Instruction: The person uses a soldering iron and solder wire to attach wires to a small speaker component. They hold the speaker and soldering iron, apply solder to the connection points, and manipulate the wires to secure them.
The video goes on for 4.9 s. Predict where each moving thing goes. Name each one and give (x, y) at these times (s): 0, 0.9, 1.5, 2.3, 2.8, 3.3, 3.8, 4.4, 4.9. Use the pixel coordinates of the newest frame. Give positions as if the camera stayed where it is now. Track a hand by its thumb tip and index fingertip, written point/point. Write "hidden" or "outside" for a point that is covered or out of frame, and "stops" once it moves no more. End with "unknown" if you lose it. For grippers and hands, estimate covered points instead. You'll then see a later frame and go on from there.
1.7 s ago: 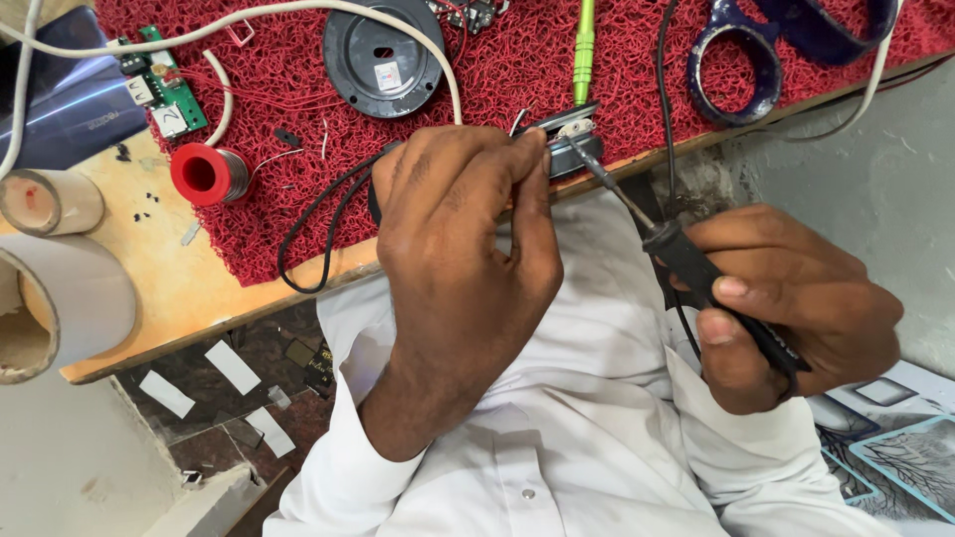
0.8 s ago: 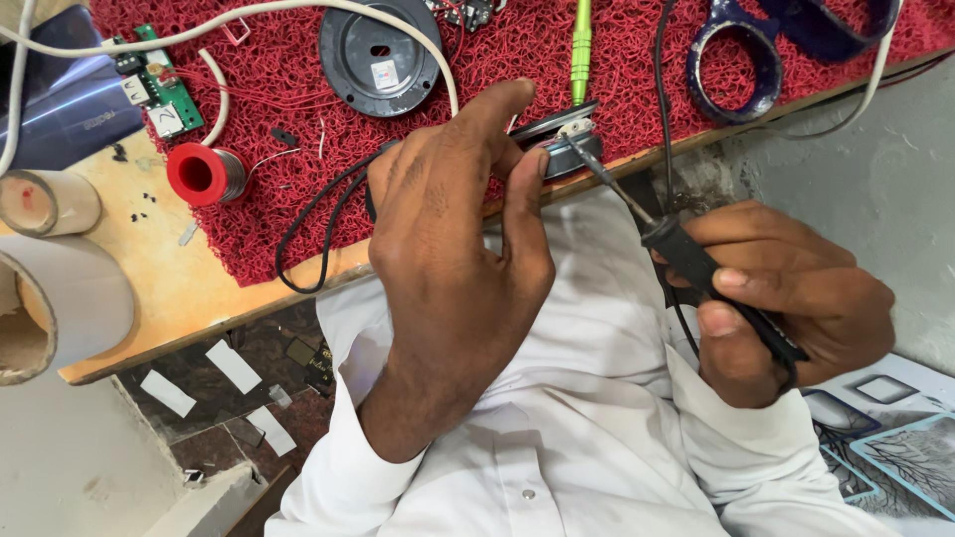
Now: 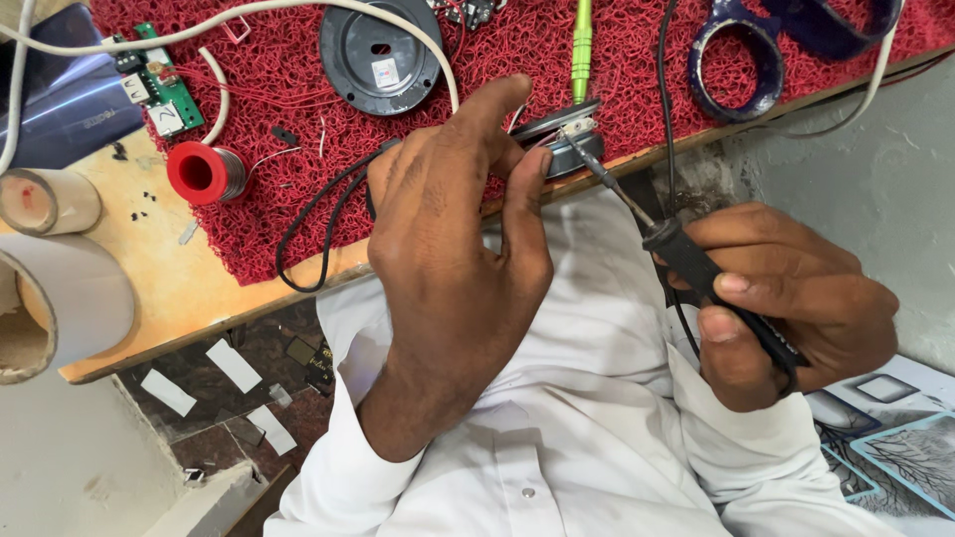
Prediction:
black soldering iron: (698, 267) (651, 106) (653, 109) (697, 281) (686, 276) (685, 276) (689, 277) (702, 160) (627, 93)
left hand: (537, 151)/(516, 99) (543, 175)/(537, 148) (545, 174)/(536, 146) (546, 170)/(536, 146) (548, 167)/(538, 148) (551, 169)/(537, 150) (549, 167)/(536, 148) (548, 167)/(539, 151) (551, 172)/(540, 141)
right hand: (712, 301)/(744, 269) (558, 185)/(652, 136) (561, 191)/(654, 139) (687, 300)/(750, 261) (682, 296)/(732, 268) (682, 302)/(738, 271) (680, 306)/(734, 273) (641, 226)/(710, 178) (572, 185)/(636, 104)

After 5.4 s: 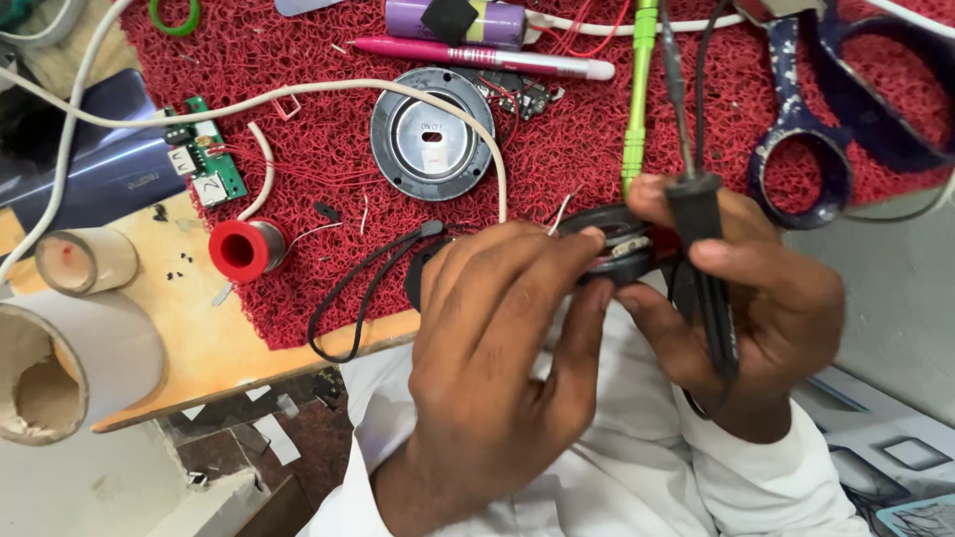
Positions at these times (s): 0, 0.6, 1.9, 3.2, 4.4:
black soldering iron: (697, 212) (686, 212) (696, 207) (657, 157) (694, 190)
small round speaker driver: (615, 246) (606, 249) (614, 232) (588, 183) (573, 187)
left hand: (601, 288)/(587, 243) (573, 282)/(549, 230) (540, 268)/(500, 181) (544, 272)/(535, 249) (530, 272)/(517, 224)
right hand: (623, 295)/(719, 240) (604, 294)/(708, 245) (610, 285)/(718, 242) (585, 234)/(673, 196) (570, 268)/(659, 233)

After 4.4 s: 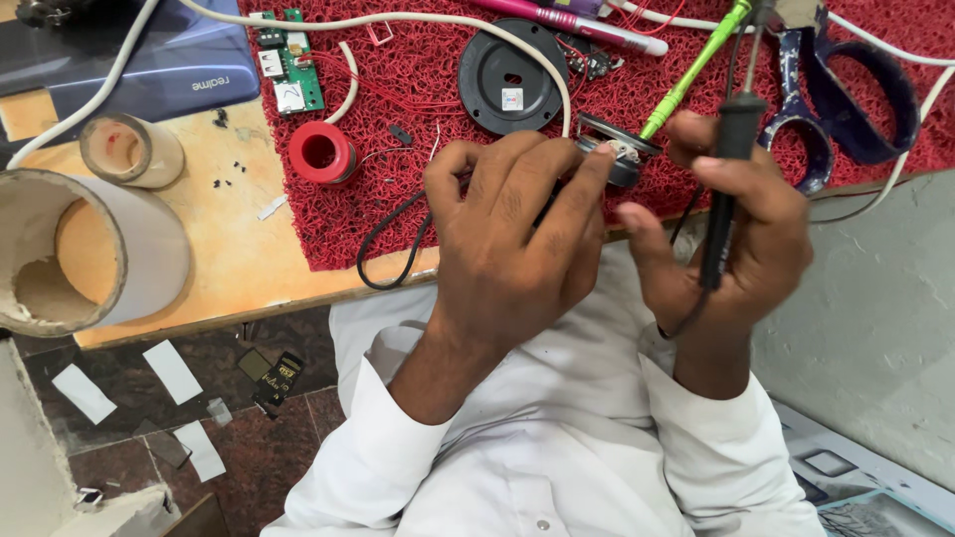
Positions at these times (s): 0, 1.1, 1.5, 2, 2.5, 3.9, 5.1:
black soldering iron: (737, 131) (714, 118) (746, 139) (856, 212) (810, 327) (736, 288) (731, 286)
red spool of solder wire: (322, 154) (322, 154) (322, 154) (324, 167) (547, 252) (585, 227) (582, 226)
left hand: (594, 198)/(600, 147) (605, 184)/(600, 159) (601, 197)/(581, 148) (342, 187)/(314, 124) (570, 263)/(565, 206) (602, 236)/(611, 182) (598, 237)/(604, 184)
right hand: (622, 202)/(706, 165) (626, 185)/(697, 164) (634, 211)/(725, 181) (824, 269)/(841, 232) (811, 340)/(852, 308) (742, 308)/(757, 279) (737, 305)/(755, 275)

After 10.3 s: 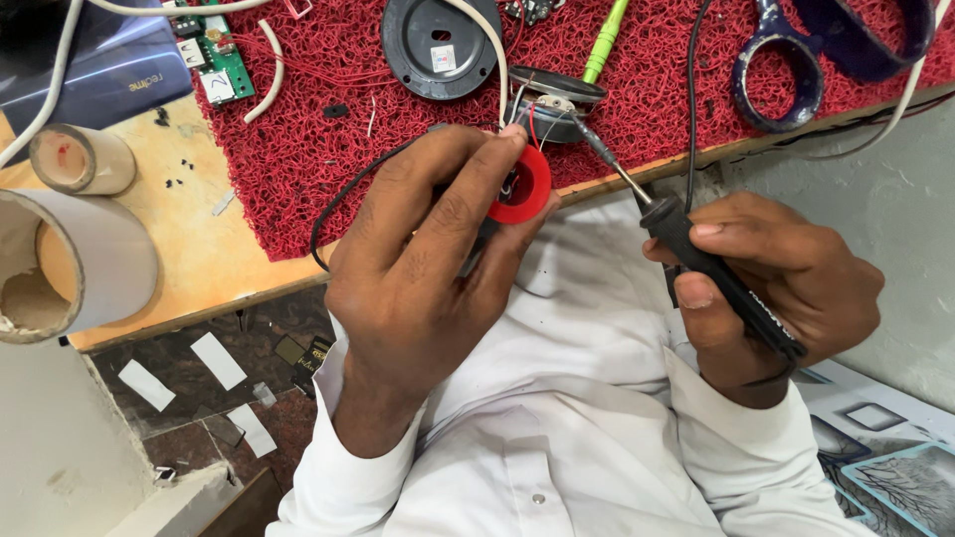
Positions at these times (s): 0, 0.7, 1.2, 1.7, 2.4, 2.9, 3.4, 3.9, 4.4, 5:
black soldering iron: (685, 243) (690, 246) (673, 240) (667, 228) stops
red spool of solder wire: (516, 185) (511, 185) (490, 163) (480, 164) (480, 164) (482, 163) (483, 164) (489, 160) stops
left hand: (539, 198)/(506, 131) (533, 199)/(499, 131) (527, 181)/(471, 108) (520, 180)/(463, 108) (520, 179)/(463, 115) (520, 182)/(463, 116) (524, 184)/(469, 109) (528, 180)/(470, 113) (529, 175)/(471, 111) (531, 172)/(473, 108)
right hand: (685, 263)/(715, 230) (689, 269)/(720, 228) (678, 271)/(710, 223) (671, 255)/(707, 215) stops

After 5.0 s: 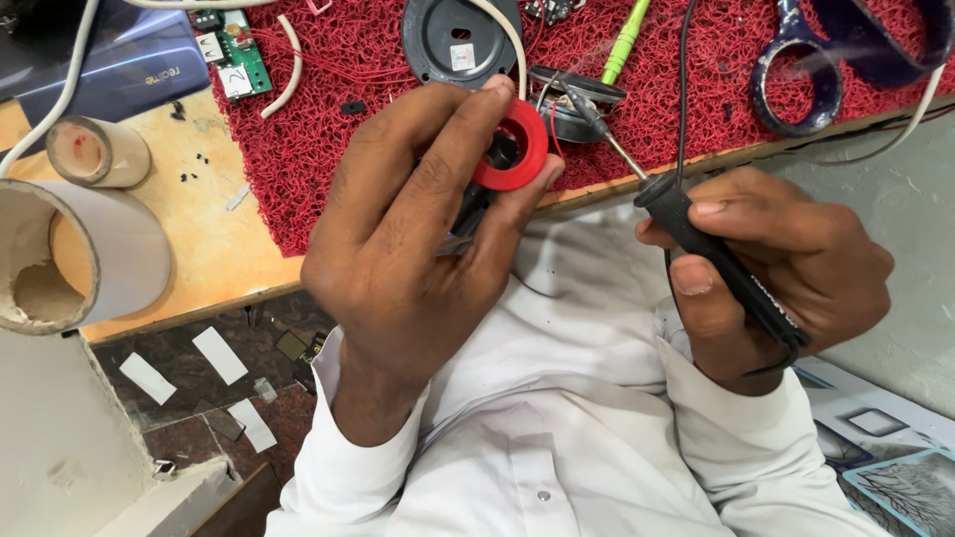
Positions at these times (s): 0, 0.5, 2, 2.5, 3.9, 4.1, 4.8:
black soldering iron: (679, 222) (677, 223) (684, 228) (675, 222) (704, 245) (701, 243) (690, 243)
small round speaker driver: (573, 106) (573, 106) (573, 106) (573, 106) (543, 116) (546, 117) (551, 113)
red spool of solder wire: (507, 146) (509, 145) (507, 142) (509, 142) (301, 156) stops
left hand: (543, 164)/(488, 97) (546, 163)/(492, 97) (548, 161)/(487, 95) (549, 161)/(490, 95) (533, 146)/(512, 118) (536, 150)/(513, 123) (521, 139)/(510, 126)
right hand: (683, 250)/(718, 210) (681, 255)/(718, 216) (685, 257)/(722, 211) (681, 252)/(712, 209) (709, 289)/(750, 233) (701, 287)/(733, 237) (697, 279)/(742, 233)

